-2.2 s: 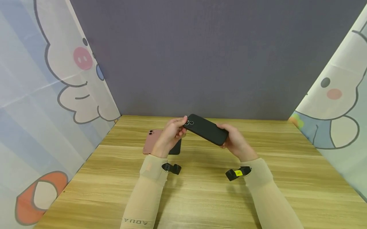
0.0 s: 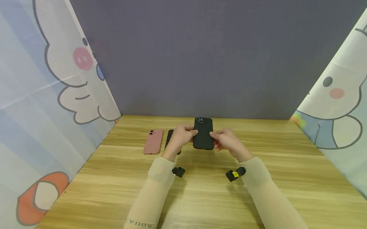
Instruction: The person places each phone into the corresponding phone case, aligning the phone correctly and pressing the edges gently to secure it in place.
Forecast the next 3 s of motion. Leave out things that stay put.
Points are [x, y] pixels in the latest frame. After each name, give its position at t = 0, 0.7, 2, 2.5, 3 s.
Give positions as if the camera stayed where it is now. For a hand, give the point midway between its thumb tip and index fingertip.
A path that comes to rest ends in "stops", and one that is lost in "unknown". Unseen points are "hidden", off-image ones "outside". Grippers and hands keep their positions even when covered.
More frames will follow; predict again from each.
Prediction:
phone in black case: [203, 133] [202, 139] [200, 142] stops
left hand: [196, 130] [196, 139] [194, 146] [194, 147] [195, 149]
right hand: [210, 139] [209, 144] [207, 148] stops

